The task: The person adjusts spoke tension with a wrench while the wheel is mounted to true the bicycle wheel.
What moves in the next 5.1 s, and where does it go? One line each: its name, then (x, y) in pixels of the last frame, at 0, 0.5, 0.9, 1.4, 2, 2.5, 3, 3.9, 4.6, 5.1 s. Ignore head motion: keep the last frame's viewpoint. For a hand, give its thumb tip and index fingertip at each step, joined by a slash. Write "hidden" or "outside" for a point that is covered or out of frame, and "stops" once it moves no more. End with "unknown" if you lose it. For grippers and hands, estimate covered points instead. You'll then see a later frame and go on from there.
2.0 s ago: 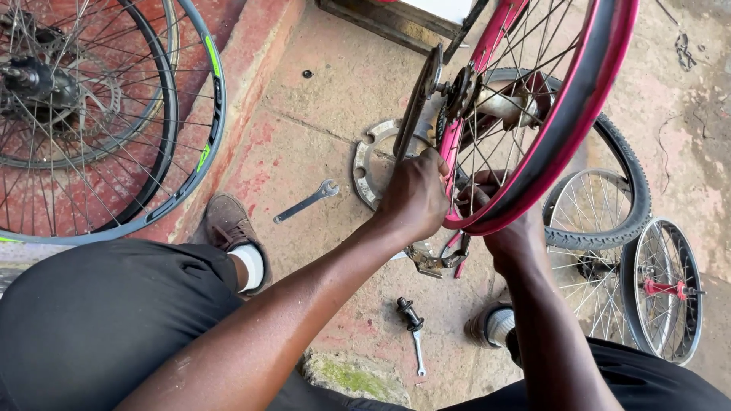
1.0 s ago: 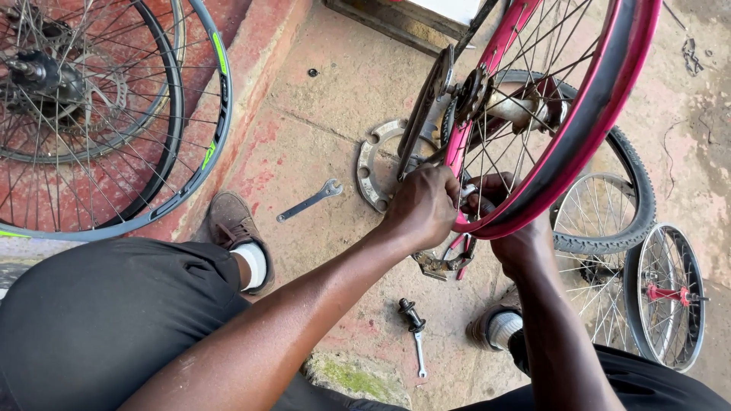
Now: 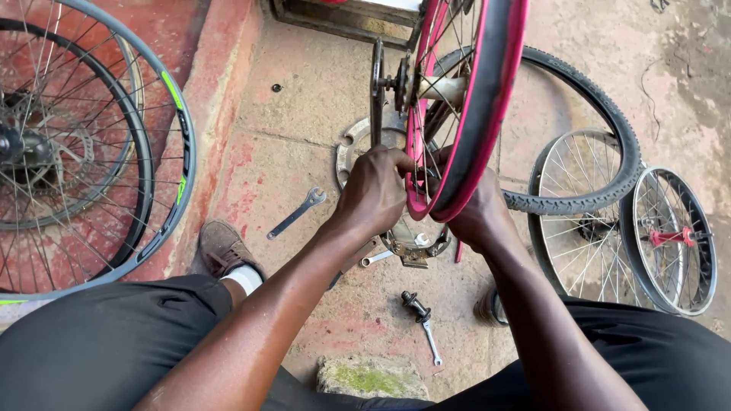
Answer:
pink-rimmed bicycle wheel: (463, 91) (461, 94) (461, 96) (460, 96) (462, 95) (454, 86) (454, 86) (455, 88) (460, 77) (460, 84)
left hand: (388, 176)/(409, 172) (393, 176)/(412, 177) (396, 174)/(414, 176) (401, 170)/(407, 154) (408, 164)/(418, 152) (376, 123)/(394, 120) (383, 139)/(385, 142) (381, 182)/(374, 165) (373, 160)/(367, 185) (376, 165)/(376, 169)
right hand: (425, 179)/(427, 167) (435, 188)/(439, 186) (424, 178)/(435, 185) (423, 180)/(433, 184) (423, 186)/(434, 176) (522, 145)/(524, 132) (521, 155)/(527, 167) (444, 228)/(464, 204) (449, 221)/(450, 202) (445, 226)/(444, 202)

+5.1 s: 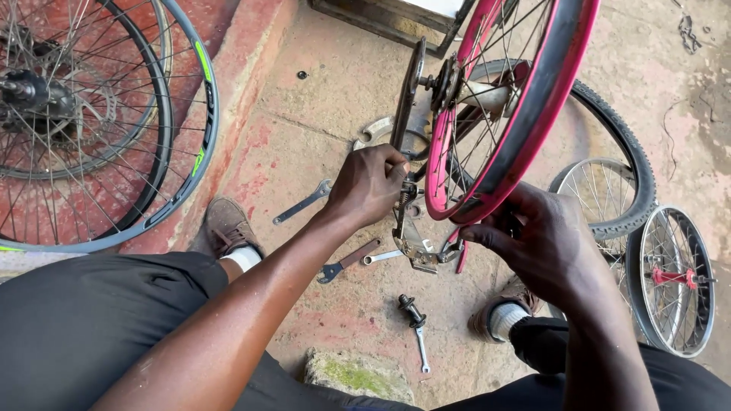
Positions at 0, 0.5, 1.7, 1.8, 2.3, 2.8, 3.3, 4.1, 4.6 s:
left hand: (402, 169)/(401, 174) (427, 164)/(439, 145) (408, 166)/(399, 168) (401, 173)/(389, 173) (412, 161)/(404, 162) (401, 161)/(397, 168) (418, 172)/(401, 167) (411, 242)/(431, 183) (407, 239)/(435, 185)
right hand: (469, 240)/(471, 215) (465, 244)/(468, 221) (469, 249)/(476, 230) (469, 250)/(477, 229) (465, 249)/(469, 229) (464, 236)/(468, 222) (468, 243)/(465, 230) (468, 239)/(475, 234) (458, 241)/(477, 241)

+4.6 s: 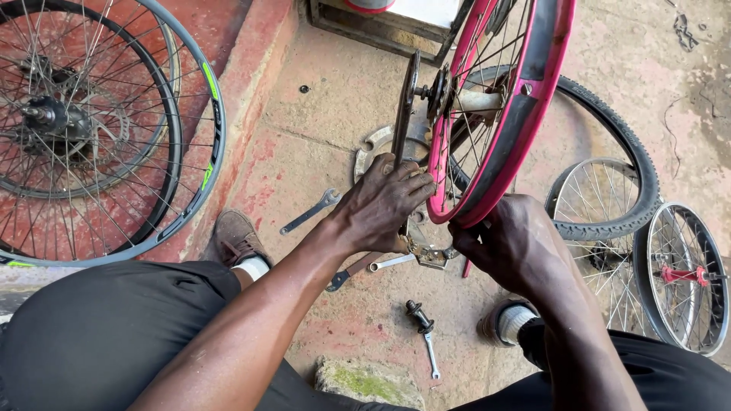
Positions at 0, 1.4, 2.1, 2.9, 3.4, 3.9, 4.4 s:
left hand: (408, 238)/(433, 185) (415, 169)/(420, 155) (415, 161)/(416, 158) (431, 137)/(433, 142) (437, 135)/(435, 142) (456, 133)/(483, 139) (457, 139)/(475, 158)
right hand: (456, 236)/(474, 236) (467, 233)/(458, 217) (476, 251)/(480, 225) (477, 245)/(477, 222) (472, 250)/(472, 225) stops

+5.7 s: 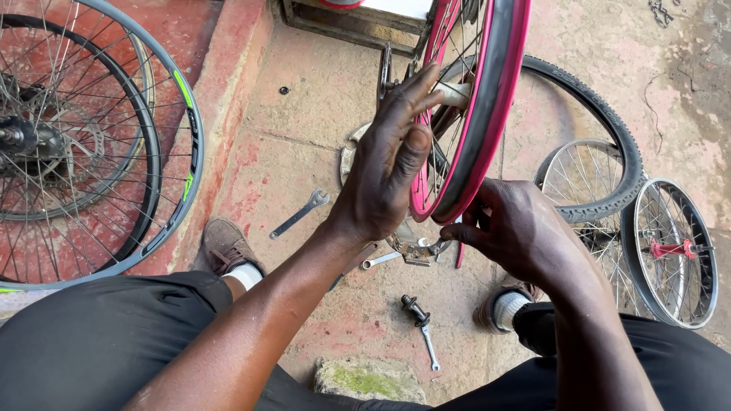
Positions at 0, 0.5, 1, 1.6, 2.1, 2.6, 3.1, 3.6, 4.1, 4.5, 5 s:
left hand: (419, 137)/(431, 72) (397, 110)/(407, 81) (418, 127)/(416, 145) (419, 130)/(443, 91) (432, 133)/(442, 75) (398, 116)/(422, 135) (418, 126)/(440, 135) (414, 137)/(410, 162) (422, 141)/(420, 133) (435, 166)/(407, 147) (410, 150)/(417, 144)

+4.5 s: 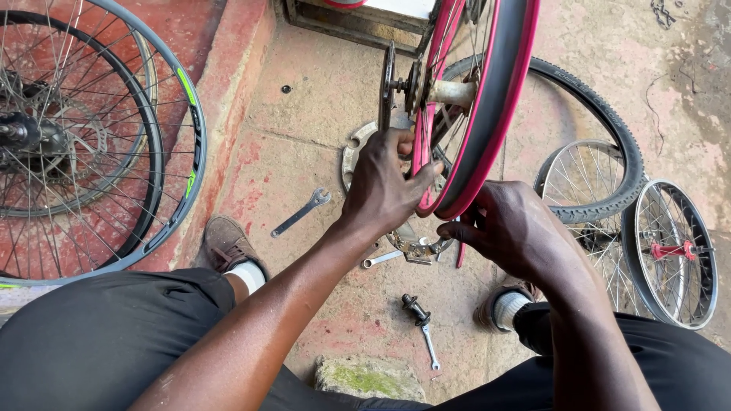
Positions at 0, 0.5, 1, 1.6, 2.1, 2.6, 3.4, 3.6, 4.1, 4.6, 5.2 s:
pink-rimmed bicycle wheel: (473, 94) (468, 93) (472, 94) (471, 95) (477, 96) (473, 89) (459, 101) (457, 100) (458, 101) (458, 101) (451, 94)
left hand: (436, 165)/(408, 146) (412, 149)/(418, 143) (403, 132)/(412, 137) (430, 153)/(422, 169) (430, 174)/(424, 178) (414, 154)/(421, 176) (411, 181)/(417, 175) (411, 184)/(418, 176) (409, 181)/(416, 178) (413, 181)/(419, 177) (404, 170)/(413, 174)
right hand: (450, 238)/(457, 217) (452, 240)/(456, 217) (451, 240)/(459, 221) (468, 198)/(474, 196) (448, 187)/(448, 186) (452, 176)/(458, 169) (438, 183)/(442, 177) (448, 182)/(451, 177) (436, 177)/(439, 173) (436, 186)/(438, 193) (440, 182)/(430, 180)

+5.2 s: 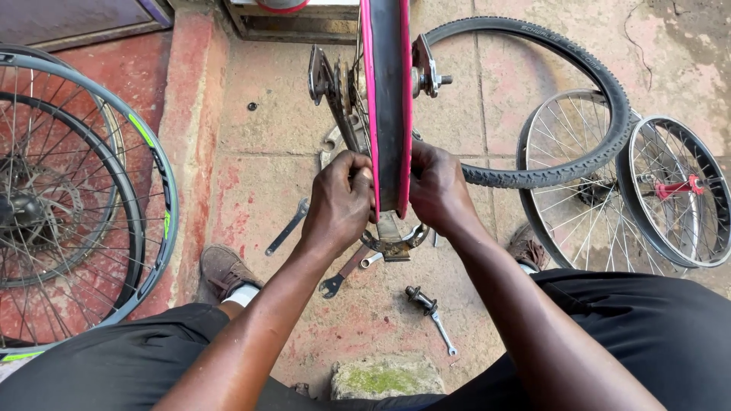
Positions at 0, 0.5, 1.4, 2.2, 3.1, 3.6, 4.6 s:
right hand: (393, 174)/(382, 175) (408, 168)/(402, 155) (375, 181)/(393, 173) (380, 177)/(389, 178) (396, 166)/(388, 176) (386, 169)/(395, 171) (382, 176)/(384, 185)

